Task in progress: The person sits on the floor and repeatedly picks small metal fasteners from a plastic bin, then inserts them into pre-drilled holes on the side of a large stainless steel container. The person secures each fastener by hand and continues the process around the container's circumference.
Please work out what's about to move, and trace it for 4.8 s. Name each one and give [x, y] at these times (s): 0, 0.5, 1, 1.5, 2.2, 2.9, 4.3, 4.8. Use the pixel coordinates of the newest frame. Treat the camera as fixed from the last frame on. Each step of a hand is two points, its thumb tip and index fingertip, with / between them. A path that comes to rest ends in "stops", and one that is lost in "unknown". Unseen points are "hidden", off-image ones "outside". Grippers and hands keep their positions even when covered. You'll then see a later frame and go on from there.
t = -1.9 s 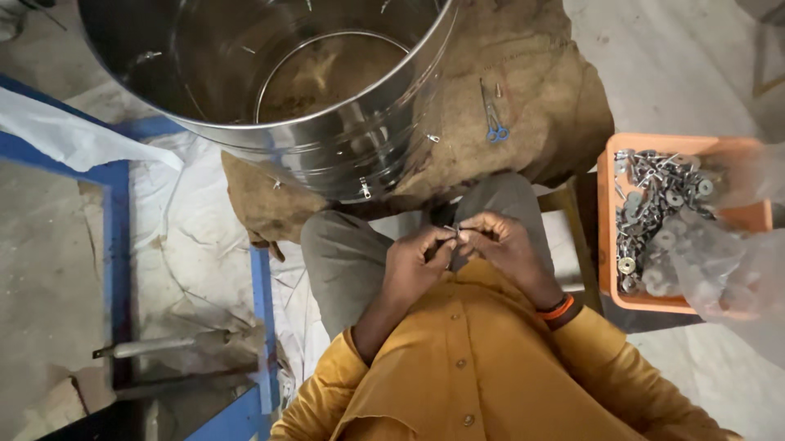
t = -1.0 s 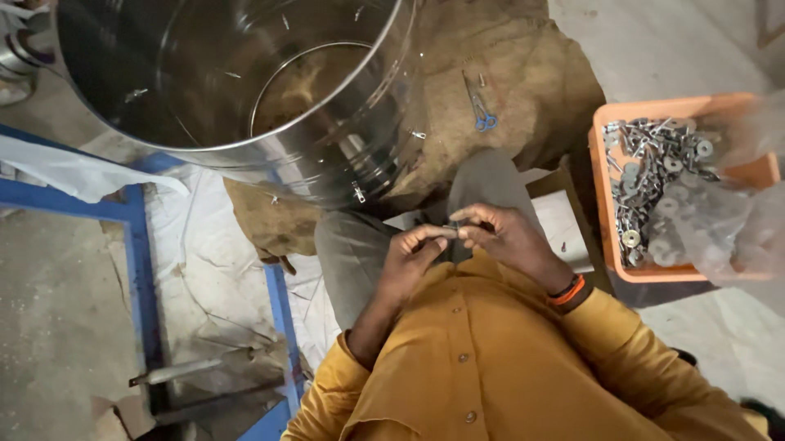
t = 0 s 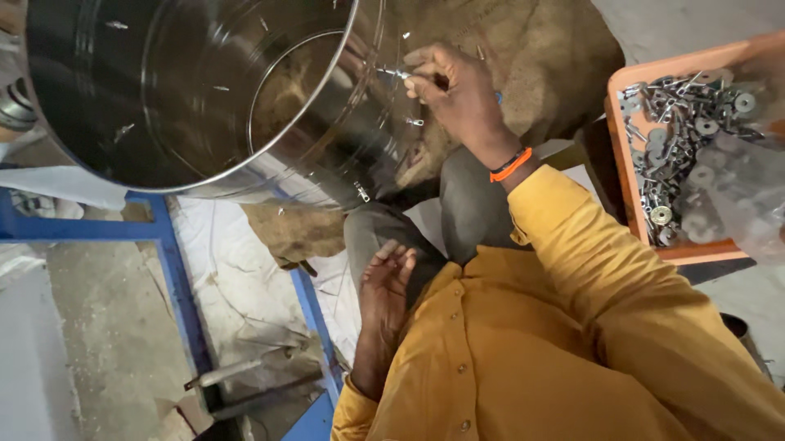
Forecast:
small chrome lug bolt: [395, 74] [399, 71] [389, 69] [378, 75] [386, 74] [391, 80] stops
left hand: [391, 259]/[393, 245] [388, 258]/[393, 247] [355, 227]/[362, 227] outside [374, 74]/[381, 62] [382, 77]/[390, 49] [382, 75]/[392, 52] [388, 81]/[391, 55]
right hand: [412, 79]/[411, 58] [405, 80]/[409, 63] [398, 77]/[399, 70] [391, 82]/[389, 78] [393, 77]/[392, 69] [394, 89]/[389, 76] [382, 93]/[394, 84] [390, 80]/[402, 108]

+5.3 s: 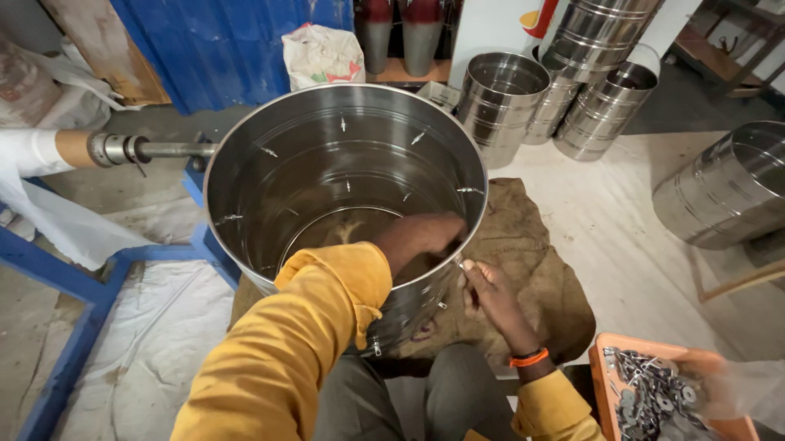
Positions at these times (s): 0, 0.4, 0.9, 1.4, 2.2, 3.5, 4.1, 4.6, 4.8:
right hand: [465, 264]/[460, 284] [460, 268]/[460, 282] [461, 273]/[467, 276] [463, 274]/[478, 275] [469, 275]/[465, 273] [467, 271]/[469, 269] [463, 270]/[468, 270] [464, 270]/[466, 275] [463, 263]/[458, 281]

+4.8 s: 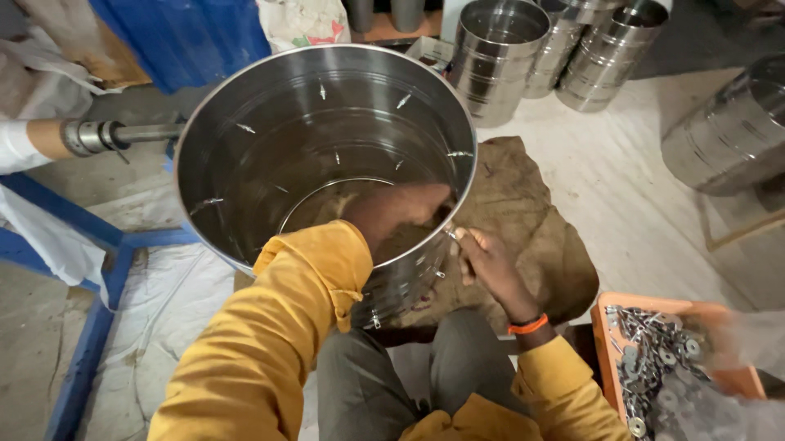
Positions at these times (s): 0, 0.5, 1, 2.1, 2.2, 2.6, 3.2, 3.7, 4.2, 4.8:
large stainless steel drum shell: [330, 178] [330, 178] [330, 178] [330, 178] [330, 178] [330, 178] [330, 178] [330, 178] [330, 178] [337, 202]
left hand: [441, 223]/[448, 213] [440, 226]/[449, 208] [440, 226]/[448, 208] [444, 233]/[448, 214] [443, 228]/[447, 209] [441, 228]/[445, 211] [442, 224]/[443, 211] [452, 225]/[449, 213] [455, 208]/[449, 198] [307, 275]/[280, 262]
right hand: [457, 229]/[453, 248] [457, 232]/[463, 241] [456, 230]/[455, 245] [457, 233]/[454, 258] [466, 228]/[452, 252] [455, 232]/[457, 252] [450, 247]/[466, 235] [450, 243]/[466, 248] [453, 258]/[461, 248] [479, 340]/[497, 346]

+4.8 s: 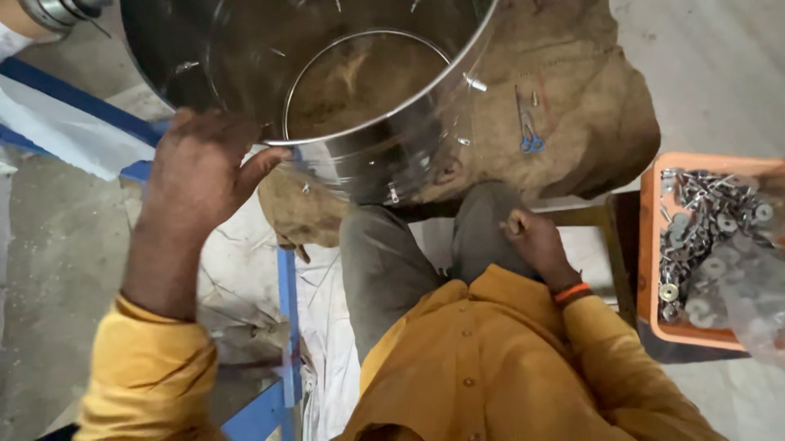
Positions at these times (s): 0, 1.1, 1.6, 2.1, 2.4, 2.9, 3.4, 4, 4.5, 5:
large stainless steel drum shell: [319, 67] [382, 70] [376, 70] [372, 66] [367, 66] [372, 63] [320, 71] stops
flat metal washer: hidden hidden hidden hidden hidden hidden hidden hidden [514, 251] [497, 230]
left hand: [288, 159]/[256, 145] [353, 141]/[319, 108] [338, 146]/[307, 105] [339, 138]/[303, 105] [330, 152]/[294, 110] [355, 143]/[313, 102] [439, 207]/[439, 184] [505, 254]/[513, 230] [511, 256]/[511, 257] [486, 232]/[492, 233]
right hand: [502, 227]/[521, 233] [641, 206]/[650, 205] [693, 215]/[707, 219] [681, 216]/[694, 206] [751, 198]/[757, 195] [719, 210]/[721, 210] [681, 220]/[686, 218] [666, 228]/[671, 220] [519, 262]/[527, 256] [533, 256]/[534, 212]

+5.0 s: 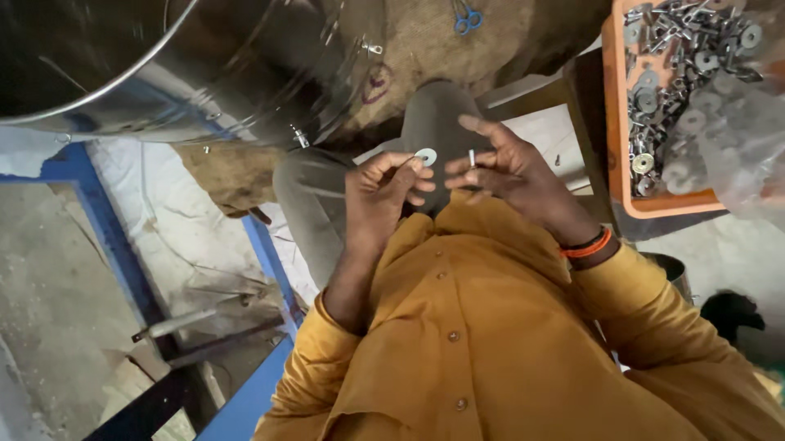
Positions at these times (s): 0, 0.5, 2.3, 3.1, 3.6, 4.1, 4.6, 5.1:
small chrome lug bolt: [472, 158] [441, 165] [423, 172] [412, 168] [397, 180] [415, 186] [397, 14] outside
flat metal washer: [426, 157] [431, 158] [418, 172] [405, 171] [398, 181] [411, 186] hidden hidden
left hand: [414, 162]/[423, 162] [422, 163]/[429, 162] [413, 168]/[408, 180] [401, 171]/[403, 189] [394, 182]/[396, 197] [405, 192]/[403, 193] [296, 223]/[287, 212] [300, 242]/[298, 225]
right hand: [472, 174]/[462, 124] [455, 175]/[449, 156] [639, 53]/[647, 45] [504, 156]/[500, 148] [398, 188]/[393, 166] [427, 187]/[421, 180] [415, 20]/[415, 9] outside

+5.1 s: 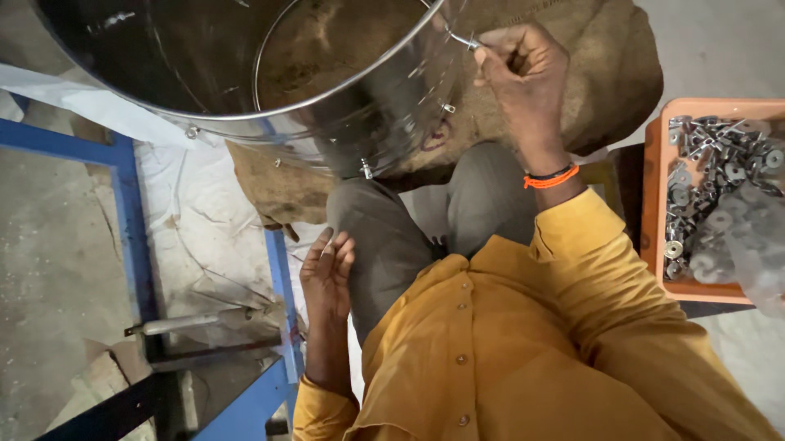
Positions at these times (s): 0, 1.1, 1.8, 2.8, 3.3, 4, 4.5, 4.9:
small chrome lug bolt: [466, 42] [442, 48] [449, 55] [449, 54] [449, 57] [452, 60] [448, 58] [444, 57]
left hand: [330, 248]/[330, 231] [304, 93]/[320, 68] [424, 37]/[437, 19] [440, 43]/[446, 35] [442, 38]/[450, 36] [440, 48]/[450, 36] [442, 52]/[447, 41] [439, 41]/[445, 40]
right hand: [479, 49]/[486, 42] [454, 56]/[453, 49] [458, 62]/[458, 51] [457, 61]/[455, 48] [456, 70]/[455, 49] [453, 74]/[457, 55] [457, 53]/[461, 84] [452, 70]/[468, 70]

